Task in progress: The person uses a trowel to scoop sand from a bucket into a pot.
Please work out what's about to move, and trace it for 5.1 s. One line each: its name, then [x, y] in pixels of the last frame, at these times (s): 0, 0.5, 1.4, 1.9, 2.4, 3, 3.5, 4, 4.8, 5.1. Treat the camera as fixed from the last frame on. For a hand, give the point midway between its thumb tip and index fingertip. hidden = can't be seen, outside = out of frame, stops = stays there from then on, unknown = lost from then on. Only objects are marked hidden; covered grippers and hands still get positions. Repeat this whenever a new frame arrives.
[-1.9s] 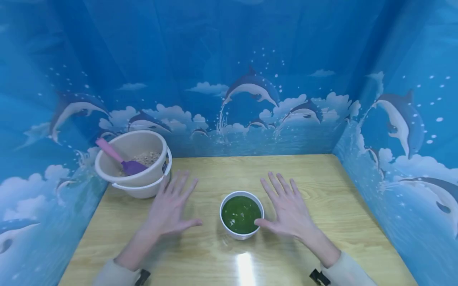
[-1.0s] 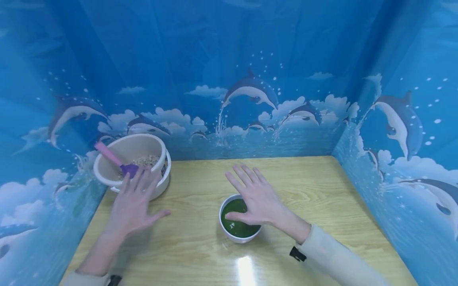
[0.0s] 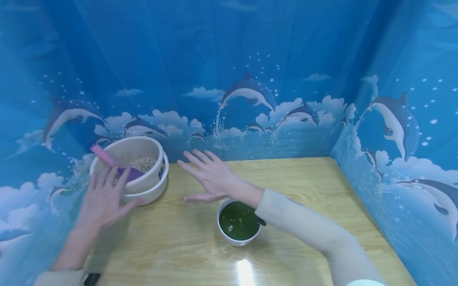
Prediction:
white plastic bucket: [131, 168] [131, 168] [131, 168] [130, 169] [131, 169] [135, 170] [138, 170] [142, 171] [150, 171] [154, 171]
purple trowel with pink handle: [119, 169] [119, 169] [119, 169] [119, 169] [122, 171] [126, 171] [130, 172] [134, 173] [141, 173] [145, 172]
left hand: [136, 181] [127, 178] [122, 178] [123, 177] [126, 178] [131, 179] [135, 180] [140, 181] [147, 181] [150, 180]
right hand: [181, 181] [162, 176] [151, 180] [152, 179] [155, 178] [160, 179] [163, 179] [167, 180] [175, 181] [179, 181]

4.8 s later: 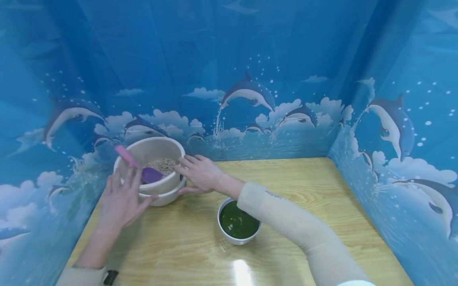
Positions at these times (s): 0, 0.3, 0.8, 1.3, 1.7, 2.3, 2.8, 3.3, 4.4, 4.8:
white plastic bucket: [151, 170] [156, 171] [160, 169] [164, 169] [167, 168] [173, 168] [178, 167] [184, 167] [191, 166] [192, 166]
purple trowel with pink handle: [142, 172] [146, 171] [151, 170] [155, 169] [159, 169] [164, 168] [170, 167] [176, 167] [183, 166] [183, 166]
left hand: [148, 180] [151, 179] [155, 179] [161, 177] [164, 177] [170, 176] [176, 176] [183, 176] [190, 177] [191, 177]
right hand: [175, 180] [179, 180] [183, 180] [187, 179] [190, 179] [195, 178] [201, 177] [206, 177] [214, 177] [215, 177]

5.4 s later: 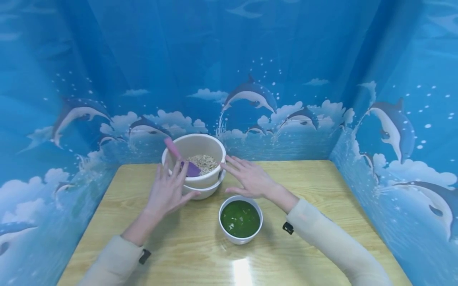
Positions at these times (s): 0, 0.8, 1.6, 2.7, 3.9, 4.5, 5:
purple trowel with pink handle: [186, 165] [186, 165] [188, 166] [186, 166] [188, 162] [190, 158] [192, 154]
left hand: [192, 176] [189, 170] [190, 159] [185, 159] [182, 156] [184, 151] [187, 146]

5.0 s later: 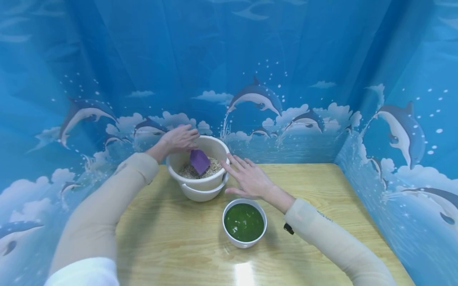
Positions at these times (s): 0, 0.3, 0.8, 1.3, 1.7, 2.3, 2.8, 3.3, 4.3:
purple trowel with pink handle: [196, 156] [196, 154] [197, 153] [198, 152] [198, 152] [199, 154] [202, 156] [204, 159] [203, 162]
left hand: [191, 147] [192, 146] [194, 145] [193, 140] [194, 142] [196, 144] [200, 147] [203, 152] [201, 155]

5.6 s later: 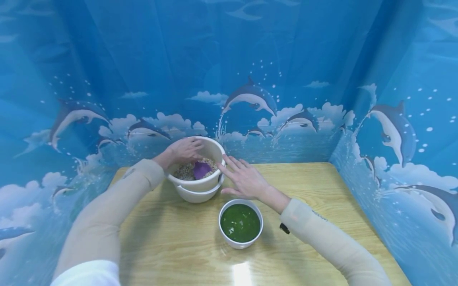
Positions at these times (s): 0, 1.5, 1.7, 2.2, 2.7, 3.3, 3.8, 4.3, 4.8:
purple trowel with pink handle: [199, 165] [197, 169] [198, 169] [197, 167] [196, 166] [191, 163] [189, 163] [186, 161] [184, 162]
left hand: [198, 161] [195, 168] [195, 168] [196, 165] [193, 164] [187, 162] [183, 161] [179, 161] [177, 161]

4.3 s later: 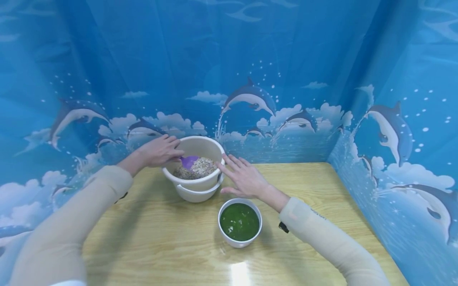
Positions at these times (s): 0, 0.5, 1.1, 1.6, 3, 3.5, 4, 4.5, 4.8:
purple trowel with pink handle: [185, 160] [183, 161] [185, 162] [189, 163] [204, 176] [210, 182] [217, 187] [219, 194] [219, 196]
left hand: [179, 160] [177, 161] [179, 162] [181, 163] [197, 174] [205, 181] [211, 184] [213, 190] [214, 192]

